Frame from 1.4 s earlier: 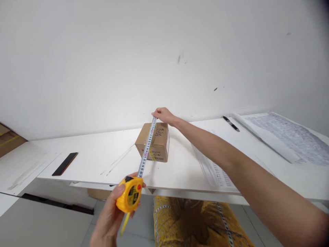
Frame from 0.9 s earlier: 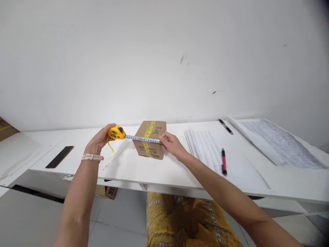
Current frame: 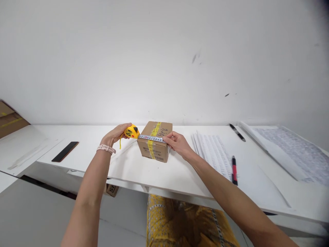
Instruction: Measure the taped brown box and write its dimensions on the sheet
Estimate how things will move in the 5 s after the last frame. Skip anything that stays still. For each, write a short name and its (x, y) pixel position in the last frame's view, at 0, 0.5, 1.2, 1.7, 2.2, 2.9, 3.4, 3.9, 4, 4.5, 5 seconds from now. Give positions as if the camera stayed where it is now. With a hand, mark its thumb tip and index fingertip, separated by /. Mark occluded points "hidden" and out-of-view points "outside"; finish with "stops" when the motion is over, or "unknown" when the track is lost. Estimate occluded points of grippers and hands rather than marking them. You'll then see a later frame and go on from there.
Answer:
yellow tape measure: (132, 132) (132, 132) (122, 192) (144, 150) (151, 146) (159, 152) (157, 153) (160, 193) (178, 203) (230, 182) (214, 136)
brown cardboard box with yellow tape: (155, 141) (155, 141) (155, 140) (157, 130) (157, 127) (157, 128) (158, 129) stops
red and black pen: (234, 170) (234, 170) (234, 170) (234, 170) (234, 170) (234, 170) (234, 170) (234, 170) (234, 170) (234, 170) (270, 158)
left hand: (133, 124)/(134, 129) (133, 129)/(135, 128) (115, 191)/(128, 175) (143, 148)/(148, 142) (150, 142)/(154, 141) (162, 152)/(159, 143) (157, 150)/(158, 145) (160, 192)/(158, 175) (179, 204)/(174, 183) (234, 194)/(225, 157) (214, 141)/(213, 126)
right hand: (162, 137)/(167, 141) (164, 136)/(169, 140) (154, 149)/(150, 134) (159, 117)/(156, 118) (160, 111)/(162, 119) (157, 113)/(159, 118) (158, 113)/(159, 117) (183, 139)/(174, 128) (208, 143)/(195, 135) (257, 161)/(246, 157) (255, 155)/(243, 152)

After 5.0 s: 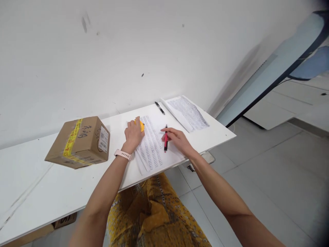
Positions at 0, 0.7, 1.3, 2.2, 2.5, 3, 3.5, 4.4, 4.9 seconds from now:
red and black pen: (166, 139) (174, 138) (177, 142) (175, 142) stops
left hand: (142, 130)/(138, 116) (172, 171)/(170, 155) (167, 166)/(167, 155) stops
right hand: (165, 134)/(160, 133) (163, 137)/(162, 138) (164, 143)/(171, 148) stops

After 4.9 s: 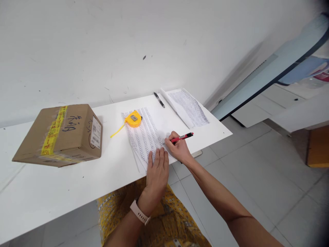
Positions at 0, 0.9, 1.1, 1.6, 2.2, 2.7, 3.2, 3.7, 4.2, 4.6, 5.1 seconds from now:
yellow tape measure: (134, 119) (134, 119) (135, 119) (142, 169) (1, 234) (36, 220) (6, 241) outside outside outside outside
red and black pen: (179, 139) (171, 139) (163, 138) stops
left hand: (165, 163)/(166, 151) (147, 134)/(147, 124) (138, 124)/(131, 109) (146, 171)/(130, 138) outside/(12, 218) outside/(35, 211) outside/(17, 211) outside outside outside/(8, 135) outside/(5, 186)
right hand: (166, 139)/(172, 144) (174, 132)/(166, 129) (174, 132)/(165, 127) (141, 142)/(136, 145) (55, 104)/(61, 104) (53, 115)/(64, 118) (53, 106)/(63, 110) (73, 144)/(82, 147) (67, 146)/(81, 146) (61, 147)/(74, 146) (61, 140)/(74, 143)

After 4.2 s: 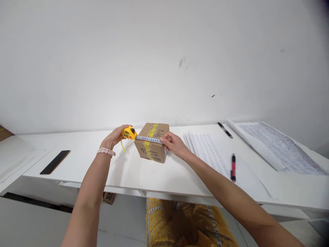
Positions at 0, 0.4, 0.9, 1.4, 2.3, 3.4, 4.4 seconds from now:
yellow tape measure: (129, 133) (129, 133) (129, 155) (129, 203) (149, 152) (154, 157) (190, 216)
brown cardboard box with yellow tape: (152, 142) (152, 142) (152, 142) (153, 142) (152, 131) (152, 131) (154, 133)
left hand: (130, 125)/(133, 128) (130, 126)/(134, 128) (128, 158)/(137, 147) (120, 201)/(134, 184) (148, 148)/(151, 145) (154, 154)/(154, 148) (178, 225)/(176, 196)
right hand: (160, 138)/(165, 142) (159, 138)/(160, 141) (163, 133)/(167, 137) (153, 147)/(147, 136) (154, 120)/(151, 119) (149, 117)/(154, 120) (229, 153)/(210, 162)

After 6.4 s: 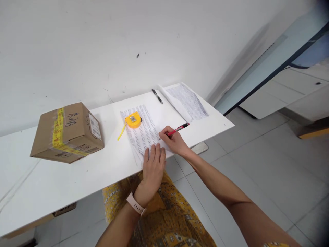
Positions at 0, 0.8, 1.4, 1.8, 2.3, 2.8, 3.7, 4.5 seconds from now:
right hand: (159, 134)/(163, 138) (160, 137)/(168, 140) (161, 137)/(168, 140) (161, 137)/(168, 141) (161, 137)/(168, 140) (162, 136)/(169, 140) stops

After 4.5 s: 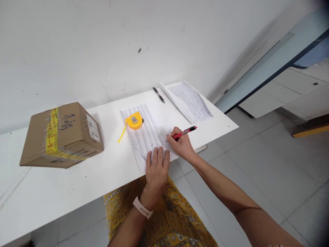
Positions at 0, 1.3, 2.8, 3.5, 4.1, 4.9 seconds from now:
yellow tape measure: (135, 121) (100, 200) (78, 170) outside outside outside
red and black pen: (182, 134) (158, 137) (158, 137) (158, 137) (158, 137) hidden
left hand: (168, 160)/(168, 151) (95, 217)/(95, 178) (36, 176)/(64, 167) outside outside/(12, 167) outside
right hand: (167, 135)/(174, 140) (94, 135)/(105, 142) (43, 121)/(61, 118) (66, 128)/(92, 134) (69, 139)/(93, 142) (62, 141)/(91, 142)

